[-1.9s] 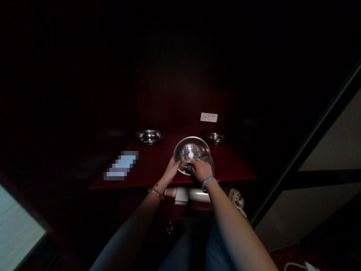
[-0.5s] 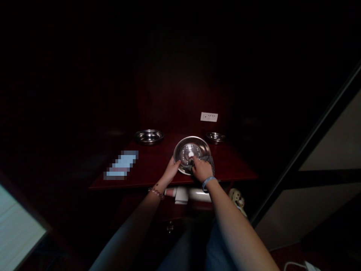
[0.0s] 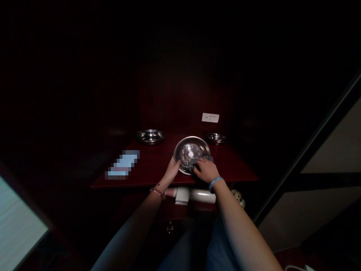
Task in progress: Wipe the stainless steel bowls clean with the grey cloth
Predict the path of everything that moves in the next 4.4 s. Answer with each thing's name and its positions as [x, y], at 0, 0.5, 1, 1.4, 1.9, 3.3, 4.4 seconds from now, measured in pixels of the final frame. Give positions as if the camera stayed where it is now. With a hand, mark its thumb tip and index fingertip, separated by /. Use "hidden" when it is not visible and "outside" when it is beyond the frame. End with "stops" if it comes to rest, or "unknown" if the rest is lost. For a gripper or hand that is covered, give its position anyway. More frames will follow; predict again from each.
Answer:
large stainless steel bowl: [192, 155] [192, 155] [192, 154] [192, 155] [192, 155] [178, 147] [179, 146]
grey cloth: [200, 163] [197, 168] [193, 168] [189, 169] [189, 168] [205, 159] [192, 159]
left hand: [181, 160]/[181, 153] [181, 160]/[181, 153] [182, 160]/[181, 153] [182, 159]/[181, 154] [181, 159]/[181, 154] [173, 155]/[167, 149] [174, 156]/[169, 148]
right hand: [194, 168]/[194, 166] [191, 181]/[189, 167] [181, 184]/[184, 166] [177, 184]/[181, 166] [182, 181]/[181, 164] [208, 155]/[204, 153] [198, 158]/[198, 158]

